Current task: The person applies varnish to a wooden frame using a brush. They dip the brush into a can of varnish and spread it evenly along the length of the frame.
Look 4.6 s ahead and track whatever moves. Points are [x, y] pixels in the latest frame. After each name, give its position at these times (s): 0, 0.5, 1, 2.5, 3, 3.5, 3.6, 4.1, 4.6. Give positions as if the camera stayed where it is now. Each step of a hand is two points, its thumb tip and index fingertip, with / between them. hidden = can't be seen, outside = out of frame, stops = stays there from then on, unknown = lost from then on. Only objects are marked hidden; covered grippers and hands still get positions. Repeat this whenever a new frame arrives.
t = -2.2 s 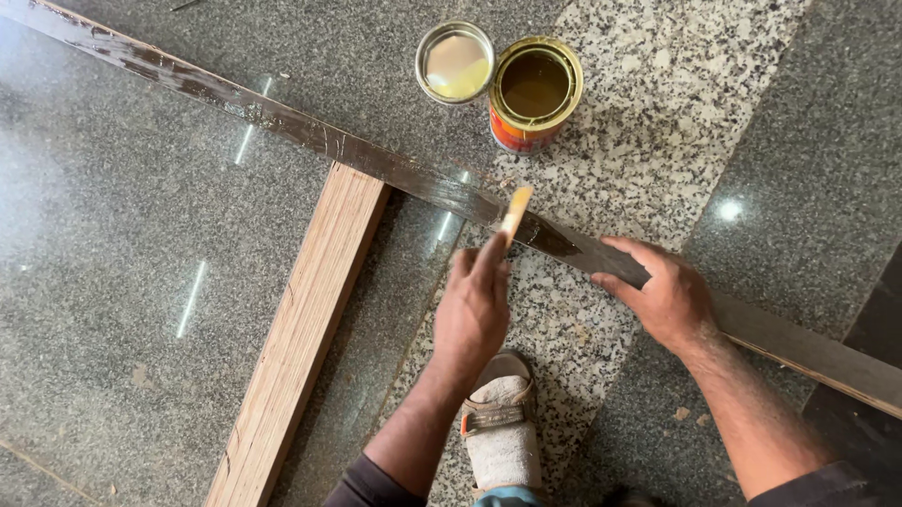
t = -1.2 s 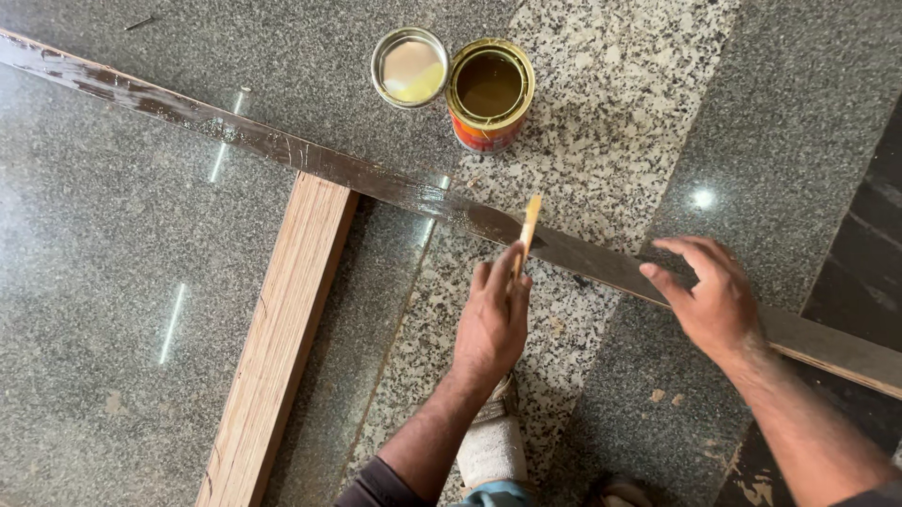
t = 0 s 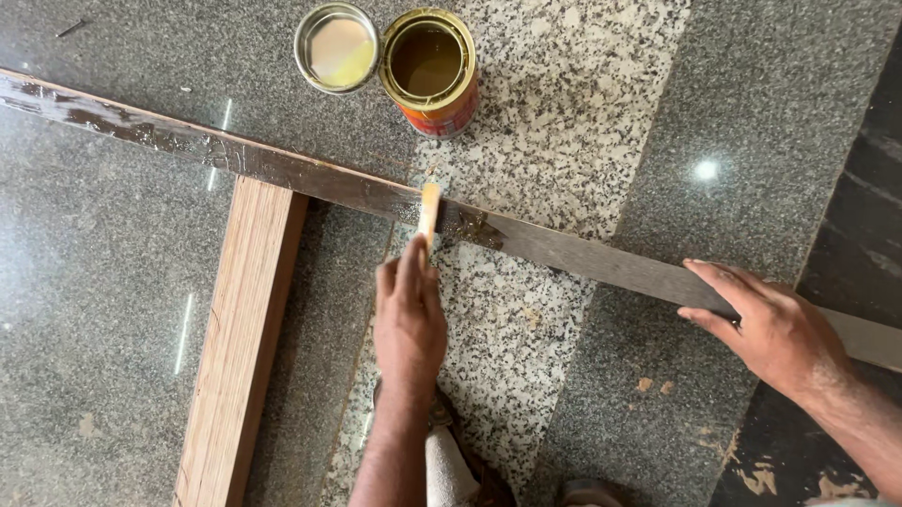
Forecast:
flat wooden varnish spreader: [427, 228] [521, 242] [485, 244] [597, 268] [596, 274] [663, 305] [624, 282] [647, 280] [670, 301]
left hand: [433, 268]/[420, 238] [525, 284]/[506, 249] [496, 293]/[482, 260] [608, 315]/[586, 280] [618, 320]/[588, 287] [636, 335]/[620, 295] [605, 325]/[592, 287] [632, 328]/[615, 292] [647, 347]/[637, 317]
right hand: [682, 323]/[692, 266] [683, 316]/[691, 264] [677, 314]/[687, 264] [703, 324]/[732, 260] [737, 356]/[788, 280] [795, 371]/[868, 320] [799, 376]/[877, 325] [817, 379]/[881, 333] [782, 347]/[822, 305]

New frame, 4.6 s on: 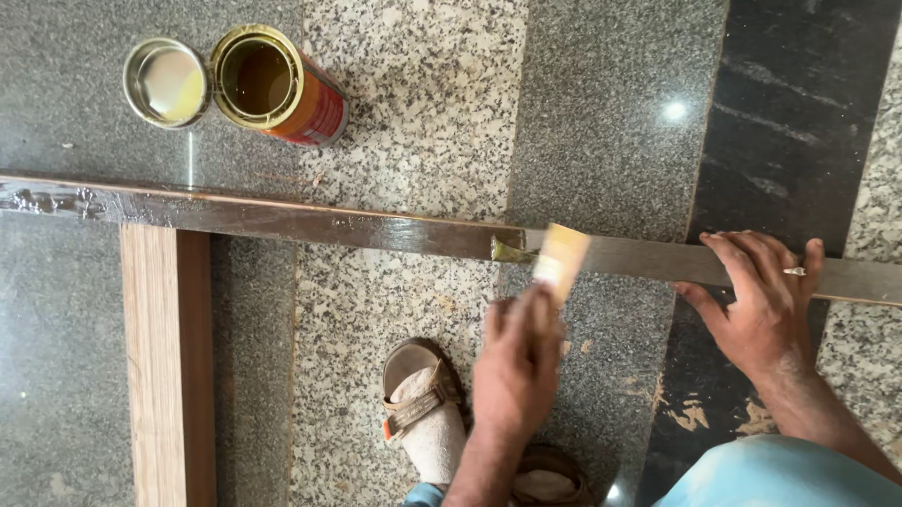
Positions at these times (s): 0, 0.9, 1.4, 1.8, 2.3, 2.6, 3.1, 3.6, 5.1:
flat wooden varnish spreader: [554, 270] [609, 296] [641, 280] [621, 283] [619, 268] [609, 277] [673, 273] [644, 281] [296, 372]
left hand: [538, 319]/[528, 291] [580, 330]/[571, 299] [629, 325]/[611, 291] [623, 334]/[599, 300] [652, 312]/[617, 278] [617, 324]/[596, 287] [692, 323]/[662, 286] [665, 329]/[639, 297] [308, 406]/[267, 368]
right hand: [677, 292]/[705, 245] [675, 293]/[701, 248] [738, 282]/[743, 224] [756, 278]/[752, 225] [766, 272]/[756, 220] [778, 274]/[763, 221] [810, 272]/[803, 212] [787, 313]/[825, 254] [292, 155]/[280, 69]

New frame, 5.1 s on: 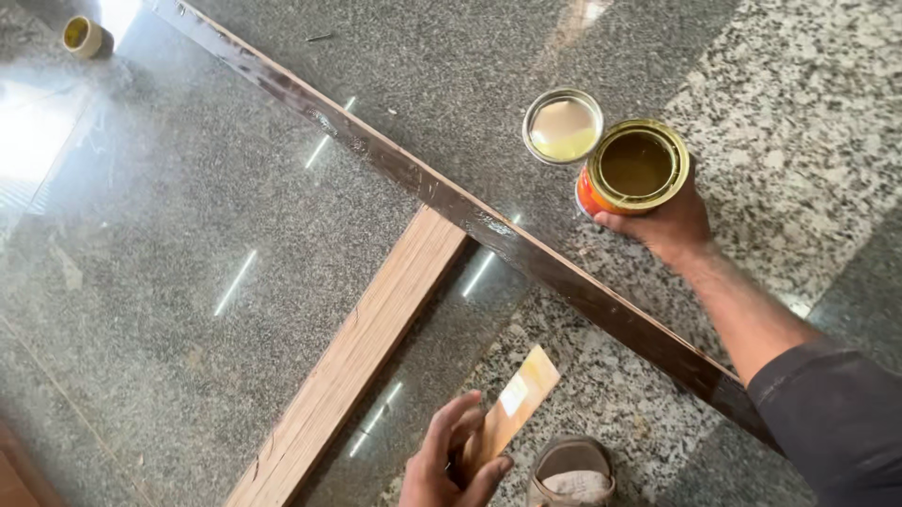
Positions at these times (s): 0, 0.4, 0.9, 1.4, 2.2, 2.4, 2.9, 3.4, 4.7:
flat wooden varnish spreader: [507, 411] [563, 416] outside outside outside outside outside outside outside
orange varnish can with attached open lid: [631, 169] [729, 168] hidden outside outside stops
left hand: [511, 453]/[477, 389] [546, 491]/[507, 421] outside outside outside outside outside outside outside
right hand: [599, 223]/[638, 152] [672, 234]/[710, 163] unknown

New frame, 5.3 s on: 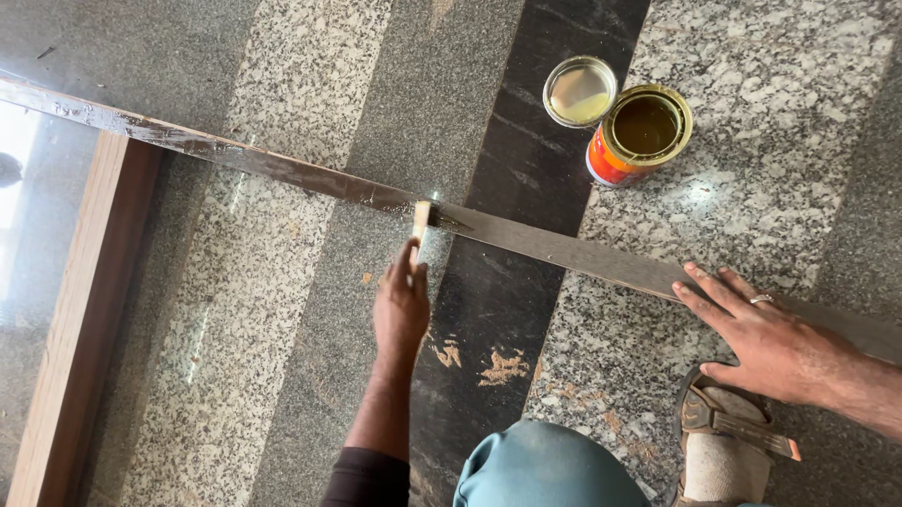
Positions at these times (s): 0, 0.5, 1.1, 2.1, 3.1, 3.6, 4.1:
flat wooden varnish spreader: [417, 239] [427, 245] [473, 233] [450, 253] [438, 237] [490, 247] [458, 252]
left hand: [421, 267]/[415, 243] [428, 270]/[416, 246] [466, 255]/[462, 233] [448, 270]/[443, 242] [443, 265]/[435, 245] [500, 271]/[487, 245] [472, 280]/[461, 258]
right hand: [705, 372]/[681, 290] [705, 376]/[683, 293] [703, 378]/[681, 293] [722, 333]/[730, 270] [692, 331]/[722, 266] [722, 329]/[733, 284] [721, 322]/[724, 283]

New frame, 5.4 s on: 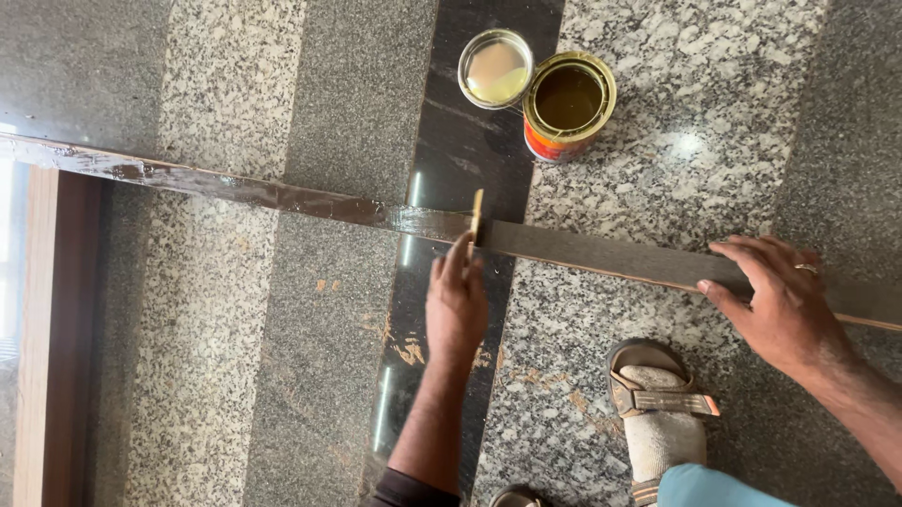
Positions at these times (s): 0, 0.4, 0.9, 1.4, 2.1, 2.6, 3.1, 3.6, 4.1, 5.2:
flat wooden varnish spreader: [474, 230] [506, 270] [514, 258] [545, 284] [519, 261] [465, 266] [580, 265] [528, 281] [556, 252] [652, 284]
left hand: [465, 260]/[459, 236] [500, 299]/[492, 274] [510, 293]/[503, 268] [541, 310]/[524, 283] [538, 286]/[510, 262] [485, 294]/[469, 271] [585, 298]/[569, 270] [562, 315]/[541, 288] [570, 281]/[545, 259] [657, 321]/[639, 287]
right hand: [704, 293]/[718, 250] [706, 295]/[720, 252] [711, 310]/[720, 261] [717, 312]/[726, 262] [718, 309]/[724, 262] [723, 311]/[741, 258] [730, 312]/[744, 266] [730, 310]/[743, 263] [730, 311]/[743, 264] [763, 317]/[784, 267]

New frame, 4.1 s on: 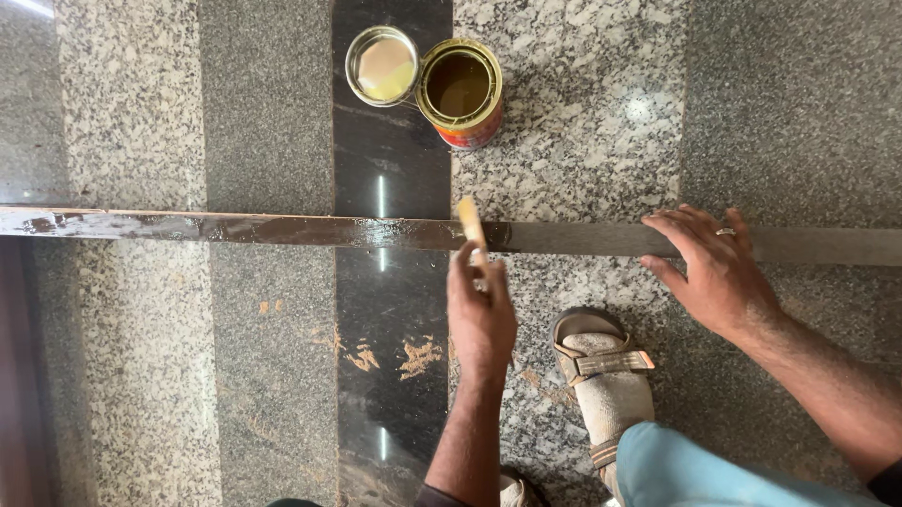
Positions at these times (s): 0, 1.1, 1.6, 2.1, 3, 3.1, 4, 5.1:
flat wooden varnish spreader: [475, 239] [569, 255] [535, 267] [617, 266] [680, 311] [692, 313] [703, 287] [630, 249]
left hand: [490, 266]/[467, 247] [578, 290]/[559, 260] [563, 300]/[544, 274] [634, 299]/[607, 265] [666, 305]/[674, 303] [685, 310]/[691, 308] [709, 331]/[703, 293] [635, 287]/[609, 260]
right hand: [645, 269]/[650, 223] [676, 270]/[686, 220] [705, 280]/[744, 215] [708, 286]/[749, 219] outside [900, 338]/outside [879, 296]/outside [895, 291]/outside

